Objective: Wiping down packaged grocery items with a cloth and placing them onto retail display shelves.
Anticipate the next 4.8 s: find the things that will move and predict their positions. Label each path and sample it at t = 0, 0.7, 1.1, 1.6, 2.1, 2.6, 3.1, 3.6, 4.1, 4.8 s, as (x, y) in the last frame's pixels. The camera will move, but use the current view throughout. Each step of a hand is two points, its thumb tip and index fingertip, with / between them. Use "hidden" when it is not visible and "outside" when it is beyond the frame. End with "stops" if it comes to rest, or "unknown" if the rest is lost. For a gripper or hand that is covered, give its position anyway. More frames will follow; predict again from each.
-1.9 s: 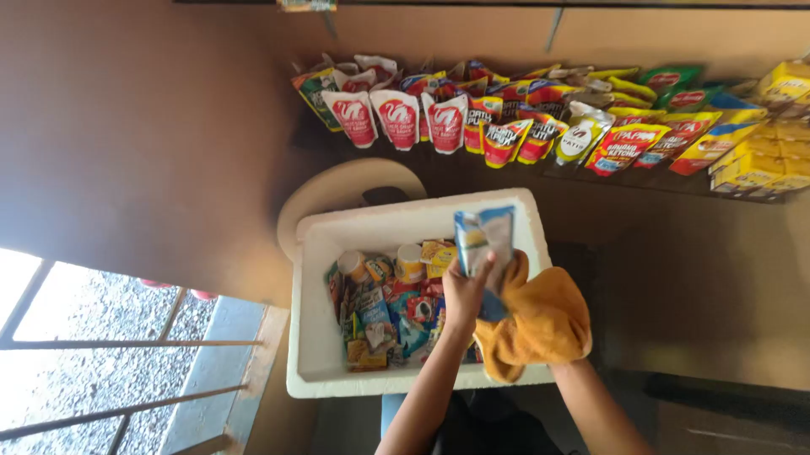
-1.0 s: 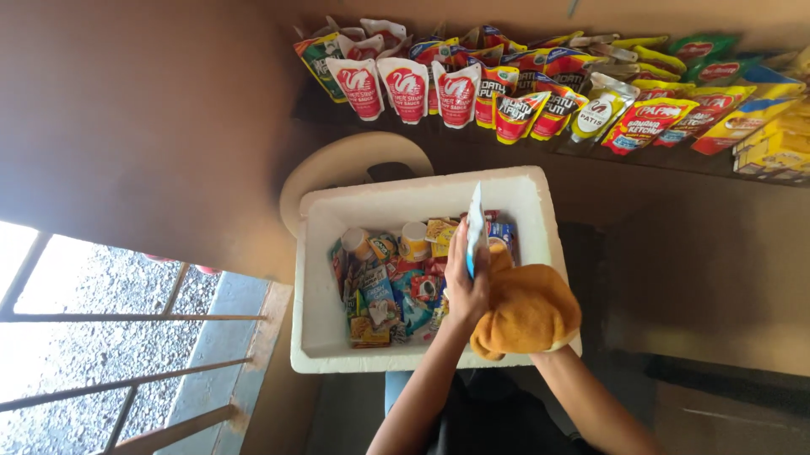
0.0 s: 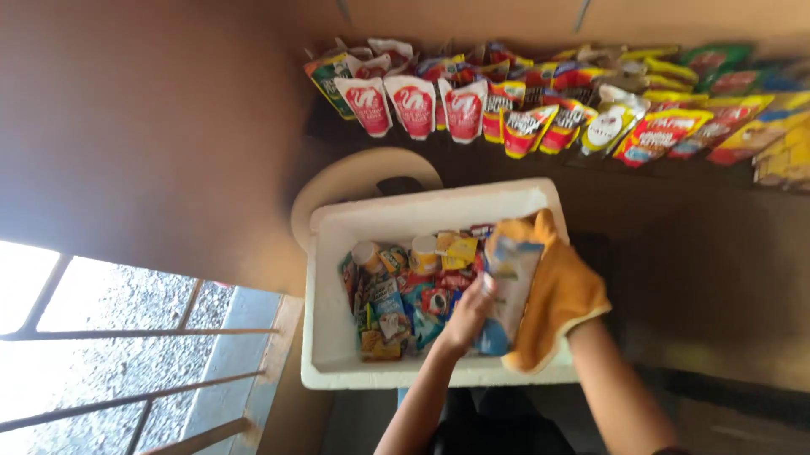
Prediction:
orange cloth: (554, 291) (566, 335) (574, 305) (502, 281) (502, 279) (498, 281) (527, 271) (518, 279) (465, 285) (465, 285)
blue and white Coco Mama pouch: (509, 293) (507, 270) (493, 249) (476, 253) (476, 246) (466, 246) (493, 275) (471, 290) (293, 132) (249, 57)
left hand: (492, 288)/(498, 275) (494, 268)/(508, 270) (488, 248)/(472, 222) (470, 265)/(482, 256) (464, 254)/(491, 271) (469, 256)/(472, 251) (512, 310)/(499, 263) (481, 320)/(474, 273) (362, 163)/(354, 155) (353, 85)/(334, 74)
right hand: (484, 318)/(483, 270) (514, 322)/(508, 301) (511, 303)/(510, 284) (505, 306)/(506, 285) (498, 317)/(502, 293) (502, 317)/(497, 293) (522, 269)/(525, 255) (521, 262)/(524, 251) (424, 226)/(419, 206) (380, 168)/(376, 153)

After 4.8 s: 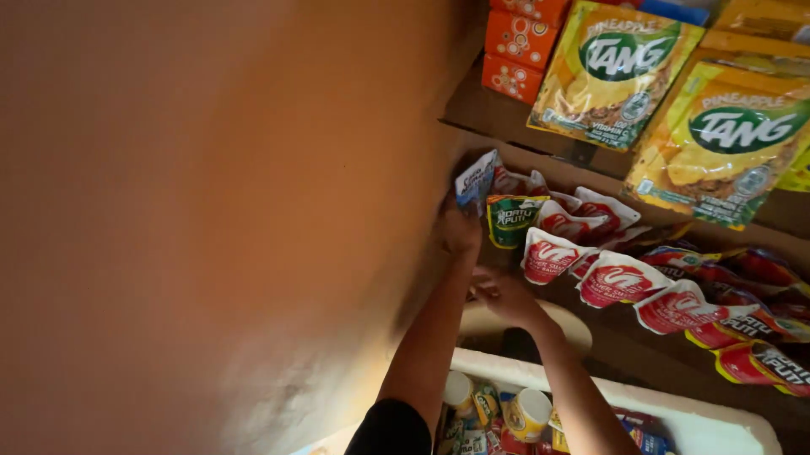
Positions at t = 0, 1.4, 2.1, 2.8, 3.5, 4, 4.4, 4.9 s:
blue and white Coco Mama pouch: (476, 182) hidden hidden (645, 283) stops
blue and white Coco Mama pouch: outside outside (469, 433) outside outside outside outside outside
left hand: (473, 201)/(457, 185) (462, 449)/(466, 440) (439, 430)/(436, 429) outside outside outside outside (533, 431)/(567, 433)
right hand: (473, 292)/(468, 272) (507, 444)/(499, 429) outside outside outside outside outside outside

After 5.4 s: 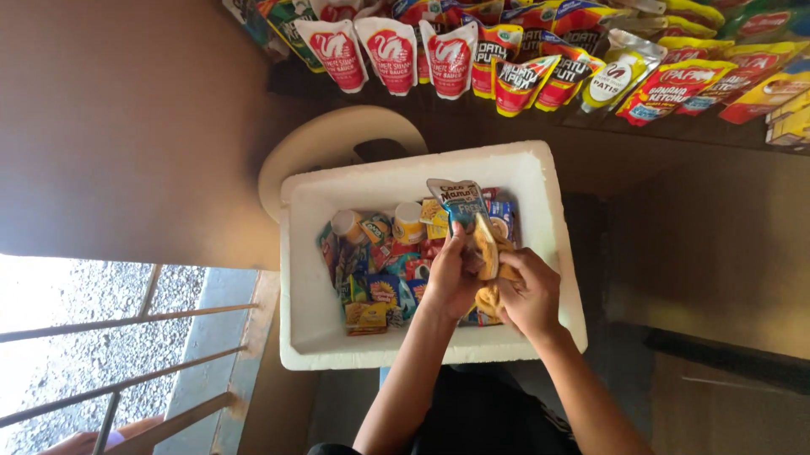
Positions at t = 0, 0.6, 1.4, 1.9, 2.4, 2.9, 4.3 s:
orange cloth: (492, 265) (511, 304) (521, 256) (493, 237) (506, 305) (534, 271) hidden
blue and white Coco Mama pouch: (461, 217) (526, 223) (493, 214) (465, 215) (535, 225) (463, 231) (330, 34)
left hand: (454, 223)/(477, 216) (498, 257)/(488, 223) (514, 304)/(497, 243) (478, 275)/(470, 220) (507, 252)/(521, 222) (464, 249)/(469, 242) (342, 56)/(322, 51)
right hand: (500, 274)/(501, 254) (512, 255)/(533, 209) (502, 289)/(505, 255) (492, 276)/(477, 259) (515, 267)/(509, 247) (562, 258)/(544, 245) (355, 122)/(344, 103)

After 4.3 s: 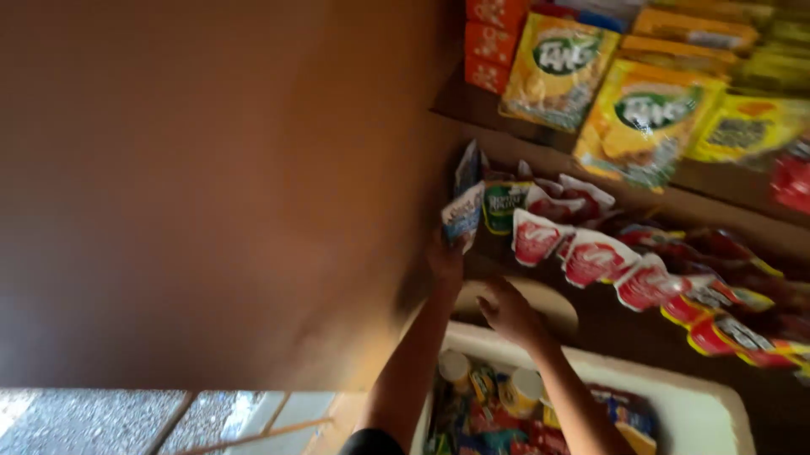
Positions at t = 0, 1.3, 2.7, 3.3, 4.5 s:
blue and white Coco Mama pouch: (463, 216) (442, 187) stops
blue sunflower seeds packet: outside outside outside (551, 450) (600, 444)
left hand: (467, 234)/(449, 225) (509, 412)/(511, 397) outside/(493, 453) outside/(550, 453) outside
right hand: (477, 299)/(472, 279) (538, 425)/(524, 417) outside outside outside

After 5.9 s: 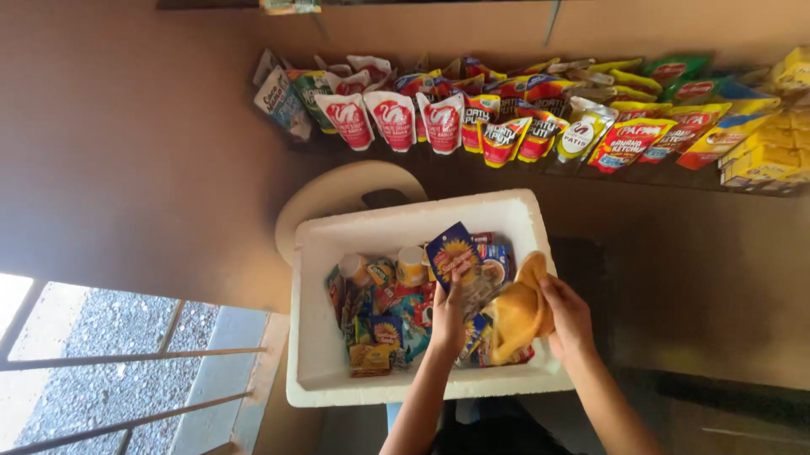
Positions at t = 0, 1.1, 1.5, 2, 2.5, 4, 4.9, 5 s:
orange cloth: (519, 311) (493, 296) (512, 310) (480, 263) (495, 275) stops
blue sunflower seeds packet: (458, 265) (475, 264) (468, 256) (462, 251) (465, 167) outside hidden hidden
left hand: (454, 274)/(459, 264) (435, 266)/(472, 245) (468, 274)/(479, 273) (462, 268)/(476, 256) (441, 181)/(459, 178) (545, 10)/outside (455, 327)/(465, 300) (446, 334)/(458, 306)
right hand: (541, 282)/(536, 279) (470, 293)/(480, 251) (513, 269)/(510, 262) (479, 261)/(479, 234) (521, 243)/(519, 222) outside (510, 335)/(504, 322) (509, 334)/(505, 321)

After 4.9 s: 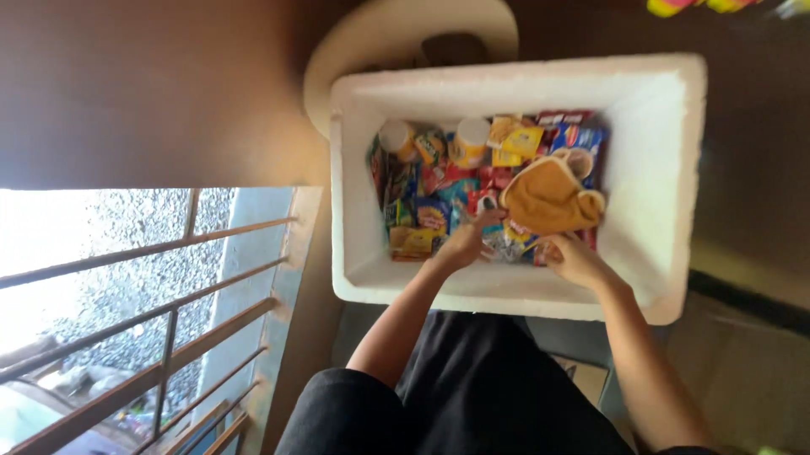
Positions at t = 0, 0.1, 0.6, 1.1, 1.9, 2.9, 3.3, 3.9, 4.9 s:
orange cloth: (552, 198) (552, 198) (552, 177) (561, 188) (571, 191) (582, 218) (581, 214) (608, 214) (562, 232)
blue sunflower seeds packet: (513, 240) (513, 240) (513, 240) (513, 217) (515, 207) (523, 192) (513, 186) (542, 201) (551, 184)
left hand: (486, 244)/(503, 216) (474, 249)/(492, 220) (478, 251)/(486, 246) (479, 245)/(486, 241) (499, 249)/(518, 233) (510, 207)/(491, 166) (495, 201)/(502, 184) (501, 202)/(529, 199) (514, 203)/(515, 172)
right hand: (543, 257)/(539, 243) (541, 256)/(539, 242) (533, 204)/(517, 161) (571, 206)/(595, 202) (574, 206)/(584, 216) (605, 215)/(606, 214) (594, 254)/(583, 212) (600, 192)/(572, 171) (549, 221)/(541, 205)

